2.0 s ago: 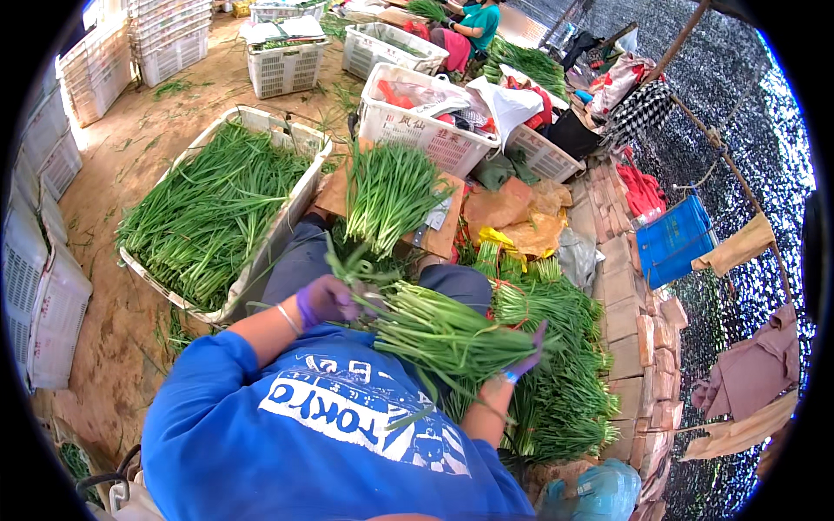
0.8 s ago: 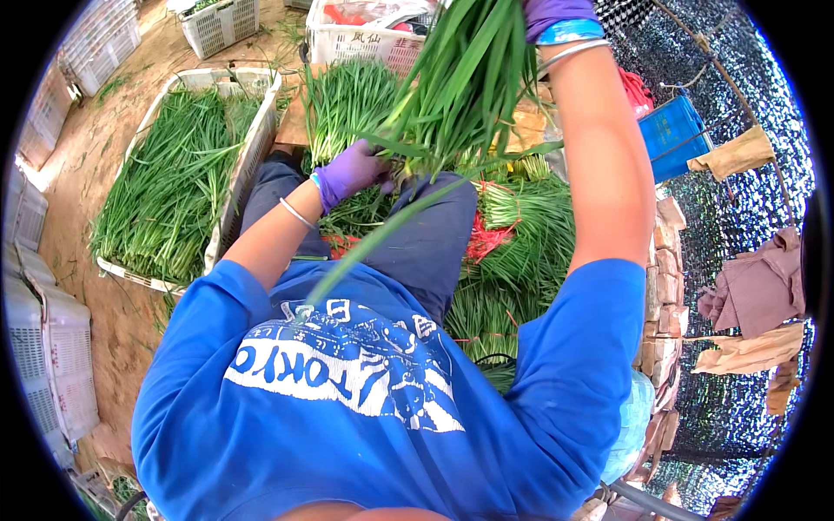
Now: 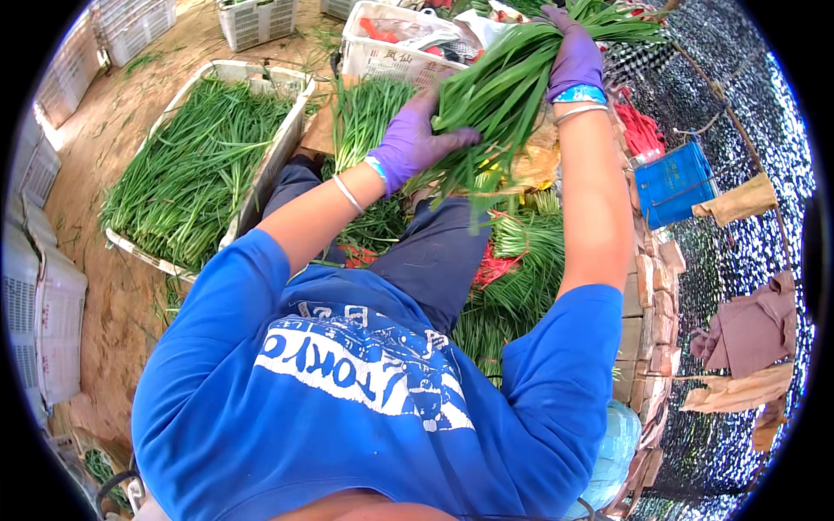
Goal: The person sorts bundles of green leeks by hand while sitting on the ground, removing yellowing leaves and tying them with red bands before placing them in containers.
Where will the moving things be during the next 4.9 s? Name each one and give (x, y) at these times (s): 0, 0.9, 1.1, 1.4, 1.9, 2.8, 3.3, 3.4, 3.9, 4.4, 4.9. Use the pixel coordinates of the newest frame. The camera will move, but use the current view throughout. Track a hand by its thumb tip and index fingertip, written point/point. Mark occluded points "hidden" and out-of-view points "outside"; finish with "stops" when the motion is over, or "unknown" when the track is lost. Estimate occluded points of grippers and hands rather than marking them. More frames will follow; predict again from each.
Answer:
bunch of green leeks: (506, 89) (481, 118) (481, 123) (497, 138) (552, 115) (520, 96) (486, 106) (508, 105) (392, 56) (242, 127) (254, 150)
few loose leek leaves: hidden (391, 154) (384, 146) (357, 197) (367, 211) (410, 201) (266, 125) (229, 143) hidden hidden hidden
left hand: (473, 138)/(455, 82) (404, 133)/(419, 122) (384, 142)/(404, 136) (369, 193)/(398, 181) (345, 216)/(360, 198) (428, 139)/(448, 164) (236, 147)/(248, 151) (195, 157)/(198, 159) (341, 120)/(285, 45) (204, 85)/(202, 60) (176, 110)/(190, 77)
right hand: (558, 11)/(547, 15) (546, 43)/(534, 41) (563, 52)/(547, 50) (562, 81)/(563, 95) (626, 95)/(629, 96) (594, 30)/(590, 35) (555, 53)/(544, 56) (570, 59)/(564, 60) outside (275, 300)/(237, 292) (368, 209)/(360, 187)

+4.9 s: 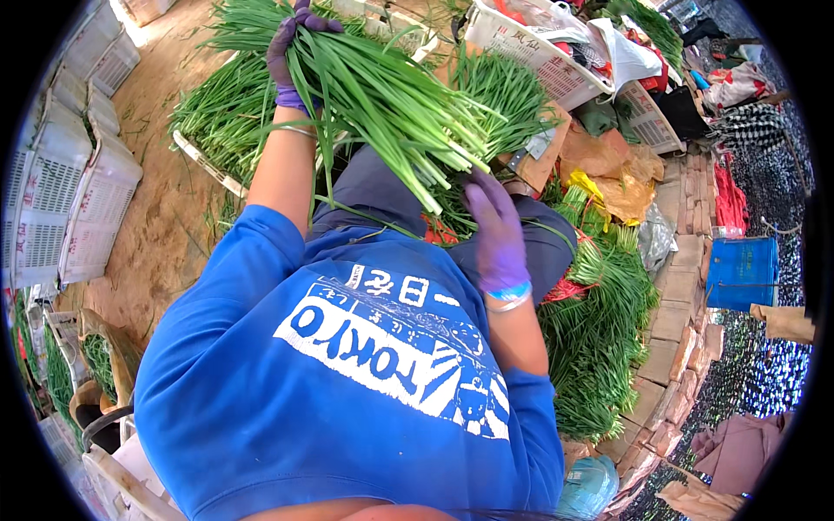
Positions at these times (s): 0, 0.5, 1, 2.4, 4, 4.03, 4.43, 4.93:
bunch of green leeks: (365, 91) (347, 101) (372, 116) (330, 115) (359, 129) (358, 129) (354, 96) (359, 101)
left hand: (286, 26)/outside (258, 44)/(282, 4) (291, 45)/outside (235, 58)/(255, 8) (287, 60)/(315, 14) (287, 60)/(313, 14) (272, 46)/(284, 25) (303, 49)/(307, 40)
right hand: (475, 194)/(471, 167) (489, 202)/(488, 190) (456, 182)/(455, 159) (473, 229)/(466, 204) (447, 190)/(441, 171) (445, 194)/(442, 174) (500, 223)/(489, 213) (486, 212)/(508, 181)

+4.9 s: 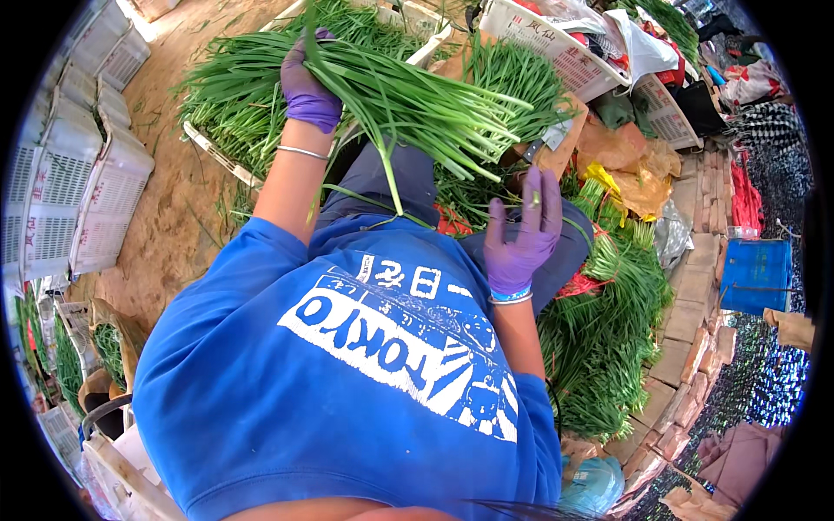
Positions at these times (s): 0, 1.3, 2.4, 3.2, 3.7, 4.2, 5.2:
bunch of green leeks: (371, 89) (384, 99) (379, 83) (360, 85) (387, 89) (376, 65) (304, 71)
left hand: (313, 37)/(317, 28) (312, 51)/(322, 45) (303, 47)/(310, 40) (286, 47)/(293, 44) (316, 41)/(324, 37) (285, 40)/(301, 30) (264, 29)/(291, 8)
right hand: (501, 202)/(524, 170) (412, 293)/(398, 284) (446, 151)/(443, 141) (517, 202)/(531, 185) (453, 171)/(456, 164) (470, 161)/(467, 153) (513, 230)/(531, 194)

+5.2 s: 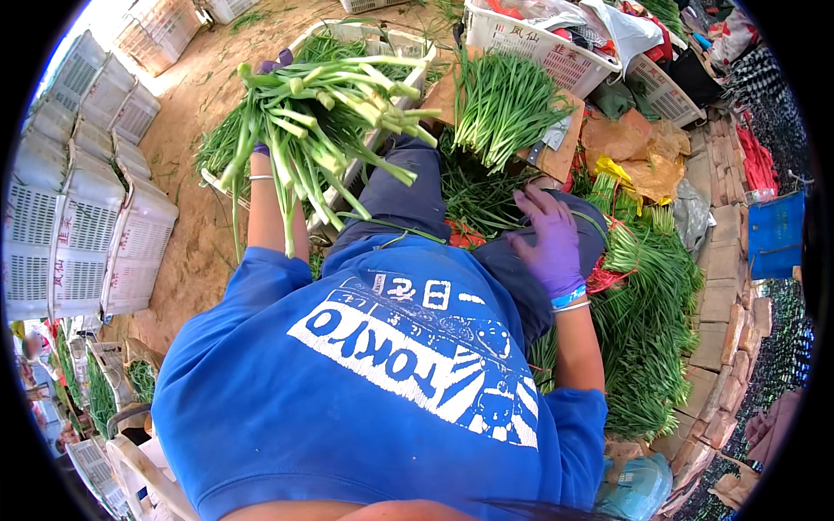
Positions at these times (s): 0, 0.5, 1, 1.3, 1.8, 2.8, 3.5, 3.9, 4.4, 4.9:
bunch of green leeks: (306, 111) (345, 133) (352, 153) (329, 154) (345, 141) (343, 144) (323, 101) (361, 106) (353, 118) (358, 116)
left hand: (263, 76)/(284, 53) (278, 67)/(318, 49) (281, 77)/(321, 49) (247, 85)/(284, 50) (269, 71)/(309, 34) (263, 78)/(298, 40) (267, 85)/(289, 78) (286, 79)/(321, 72) (298, 92)/(316, 80) (286, 96)/(309, 83)
right hand: (520, 234)/(532, 195) (411, 188)/(402, 143) (420, 190)/(413, 160) (503, 247)/(494, 241) (449, 194)/(458, 158) (449, 179)/(440, 140) (490, 219)/(497, 208) (443, 172)/(439, 148) (498, 203)/(504, 167) (506, 185)/(500, 170)

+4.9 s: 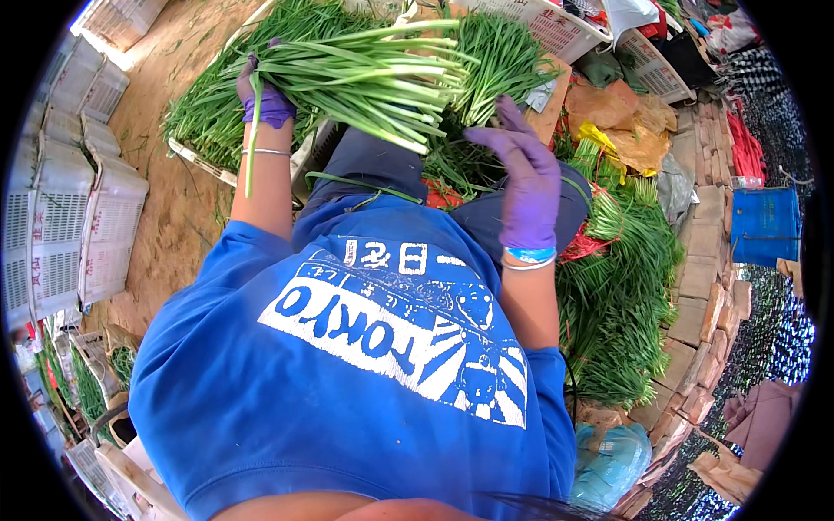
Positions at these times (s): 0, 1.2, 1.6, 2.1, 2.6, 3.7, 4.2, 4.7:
bunch of green leeks: (328, 73) (331, 82) (356, 87) (392, 26) (558, 111) (503, 76) (519, 79) (492, 53)
left hand: (252, 56)/(276, 42) (239, 54)/(266, 37) (256, 45)/(278, 35) (411, 10)/outside (484, 155)/(502, 65) (461, 205)/(475, 184) (458, 212)/(476, 191) (456, 178)/(462, 151)
right hand: (487, 143)/(482, 128) (465, 156)/(459, 137) (456, 152)/(457, 137) (414, 126)/(482, 46) (528, 111)/(533, 83) (668, 169)/(724, 241) (560, 115)/(563, 115) (515, 215)/(516, 181)

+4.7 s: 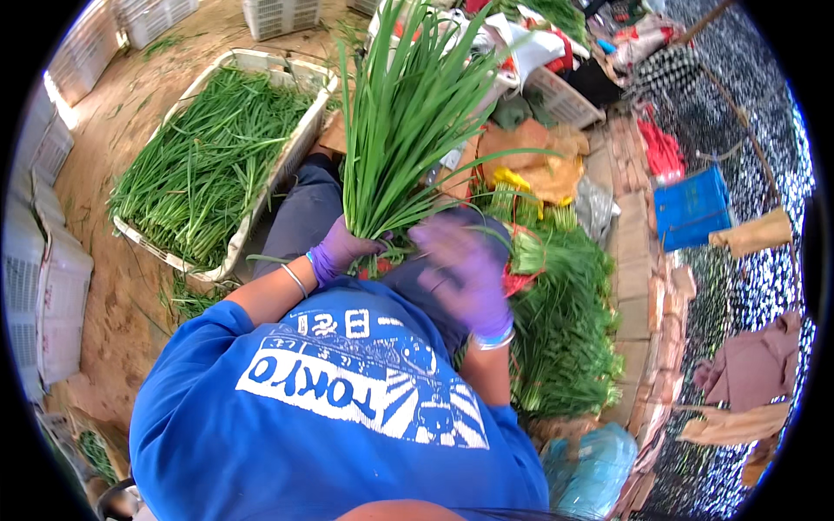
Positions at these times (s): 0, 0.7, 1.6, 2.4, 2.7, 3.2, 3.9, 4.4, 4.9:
bunch of green leeks: (404, 124) (389, 122) (407, 168) (404, 172) (355, 126) (194, 138) (409, 113) (398, 131) (399, 132)
left hand: (382, 246)/(384, 221) (301, 187)/(274, 147) (287, 185)/(260, 147) (290, 189)/(272, 152) (279, 182)/(246, 154) (249, 176)/(229, 157) (391, 159)/(367, 127) (401, 181)/(377, 141) (396, 160)/(357, 147)
right hand: (437, 273)/(434, 243) (417, 287)/(421, 273) (503, 208)/(530, 178) (531, 182)/(540, 175) (540, 191)/(544, 196) (429, 244)/(428, 213) (423, 215)/(424, 217) (414, 183)/(415, 192) (404, 161)/(411, 176)

